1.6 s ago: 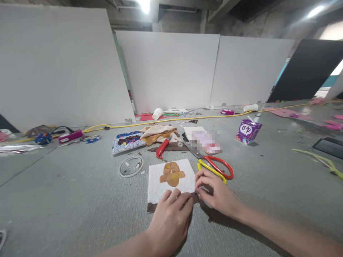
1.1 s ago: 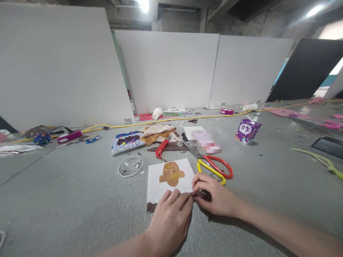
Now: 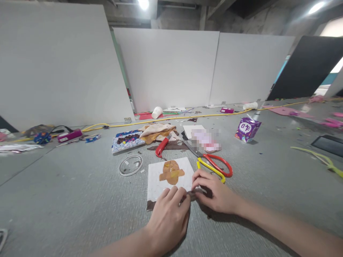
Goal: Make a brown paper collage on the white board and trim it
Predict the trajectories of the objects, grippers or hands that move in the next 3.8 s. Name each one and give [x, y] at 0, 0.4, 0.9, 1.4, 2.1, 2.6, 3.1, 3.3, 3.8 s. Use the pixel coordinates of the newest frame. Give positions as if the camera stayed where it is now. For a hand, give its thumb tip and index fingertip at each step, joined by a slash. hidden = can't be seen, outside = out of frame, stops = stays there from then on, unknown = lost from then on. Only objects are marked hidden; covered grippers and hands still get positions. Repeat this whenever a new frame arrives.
red and yellow scissors: [207, 161] [207, 161] [207, 161] [207, 161] [207, 161] [204, 161] [182, 144] stops
small brown paper piece: [191, 195] [192, 195] [190, 197] [192, 181] [185, 185] [169, 174] stops
left hand: [184, 205]/[190, 204] [186, 206]/[193, 203] [181, 198]/[187, 190] [182, 198]/[187, 192] [180, 185]/[182, 183] [170, 176]/[174, 175] [170, 175]/[172, 173] [169, 175]/[173, 173] [170, 175]/[177, 172]
right hand: [198, 192]/[193, 194] [198, 195]/[194, 198] [197, 198]/[193, 196] [197, 179]/[197, 183] [191, 193]/[187, 191] [214, 173]/[213, 167] [188, 147]/[188, 144] [185, 147]/[185, 145] [186, 152]/[184, 149]

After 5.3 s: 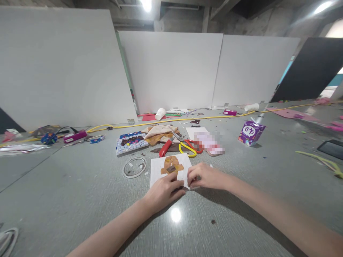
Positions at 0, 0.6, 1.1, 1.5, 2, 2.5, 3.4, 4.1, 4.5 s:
small brown paper piece: [171, 169] [171, 169] [171, 169] [171, 169] [171, 169] [171, 168] [184, 172] [188, 186] [190, 186]
left hand: [184, 191]/[183, 190] [184, 190]/[182, 191] [184, 190]/[181, 191] [185, 190]/[182, 191] [185, 191]/[184, 187] [168, 170]/[171, 166] [175, 182]/[181, 175] [183, 193]/[183, 178] [186, 194]/[193, 191]
right hand: [190, 188]/[189, 190] [192, 186]/[193, 191] [191, 185]/[197, 190] [191, 185]/[195, 189] [197, 167]/[195, 170] [209, 160]/[201, 166] [186, 168]/[186, 171] [190, 183]/[194, 189] [189, 184]/[194, 189]

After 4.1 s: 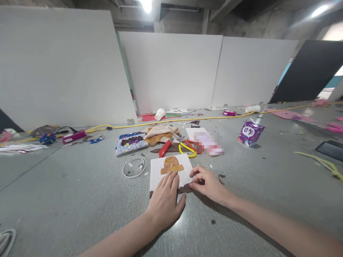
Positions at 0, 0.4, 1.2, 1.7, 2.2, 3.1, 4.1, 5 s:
left hand: [183, 194]/[183, 179] [186, 194]/[193, 192] [187, 195]/[193, 196] [186, 195]/[192, 196] [186, 196]/[193, 197] [192, 204]/[195, 186] [195, 215]/[196, 184] [191, 209]/[190, 182]
right hand: [190, 184]/[194, 189] [189, 184]/[194, 190] [192, 186]/[194, 186] [193, 189]/[192, 194] [194, 183]/[195, 185] [195, 180]/[192, 182] [195, 181]/[192, 183] [192, 184]/[193, 189]

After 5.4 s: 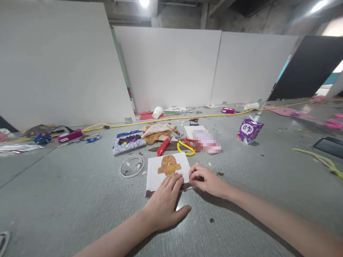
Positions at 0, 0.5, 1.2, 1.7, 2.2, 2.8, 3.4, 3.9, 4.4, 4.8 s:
left hand: [189, 208]/[187, 180] [189, 208]/[188, 180] [189, 208]/[187, 180] [189, 208]/[185, 177] [189, 208]/[187, 183] [189, 210]/[188, 188] [188, 208]/[187, 187] [187, 208]/[193, 187] [188, 207]/[195, 191] [183, 196]/[188, 185]
right hand: [190, 182]/[192, 187] [191, 182]/[191, 186] [187, 182]/[188, 186] [187, 182]/[188, 187] [187, 188]/[189, 192] [188, 188]/[189, 193] [188, 191]/[189, 194] [192, 172]/[192, 184] [191, 173]/[191, 183] [192, 182]/[194, 192]

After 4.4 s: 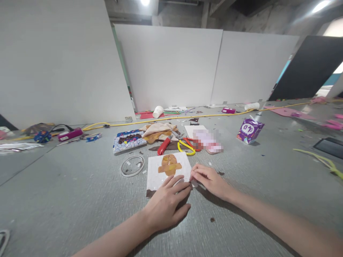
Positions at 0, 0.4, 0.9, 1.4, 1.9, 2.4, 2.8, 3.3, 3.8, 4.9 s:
red utility knife: [163, 146] [163, 146] [163, 146] [163, 146] [163, 146] [163, 146] [160, 149] [164, 125] [215, 151] [211, 163]
left hand: [189, 206]/[195, 190] [183, 195]/[189, 185] [193, 233]/[190, 183] [195, 232]/[189, 181] [192, 233]/[191, 182] [193, 236]/[192, 184] [197, 239]/[192, 184] [194, 234]/[192, 184] [185, 212]/[186, 189] [186, 211]/[195, 200]
right hand: [192, 172]/[191, 182] [193, 182]/[194, 192] [194, 172]/[193, 181] [194, 172]/[193, 181] [193, 172]/[193, 181] [177, 149]/[170, 146] [157, 149]/[155, 144] [172, 125]/[168, 122] [205, 144]/[199, 150] [190, 164]/[186, 164]

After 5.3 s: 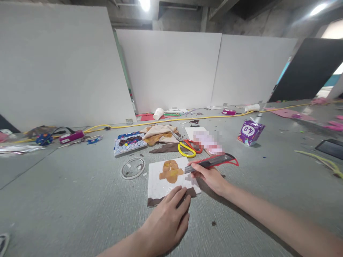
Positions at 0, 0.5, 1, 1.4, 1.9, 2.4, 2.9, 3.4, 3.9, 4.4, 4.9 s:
red utility knife: [212, 163] [212, 165] [212, 166] [212, 167] [200, 164] [199, 166] [198, 168] [200, 165] [209, 164] [208, 167] [208, 171]
left hand: [187, 215]/[194, 199] [186, 212]/[192, 199] [186, 215]/[195, 200] [186, 215]/[191, 201] [186, 215]/[191, 204] [185, 216]/[191, 204] [186, 214]/[191, 206] stops
right hand: [193, 164]/[189, 165] [191, 166]/[188, 170] [190, 167]/[187, 171] [189, 173]/[188, 176] [186, 180]/[190, 180] [186, 183]/[190, 180] [186, 186]/[188, 181] [187, 183]/[188, 181] [190, 178]/[189, 176] [189, 182]/[189, 182] [189, 184]/[189, 186]

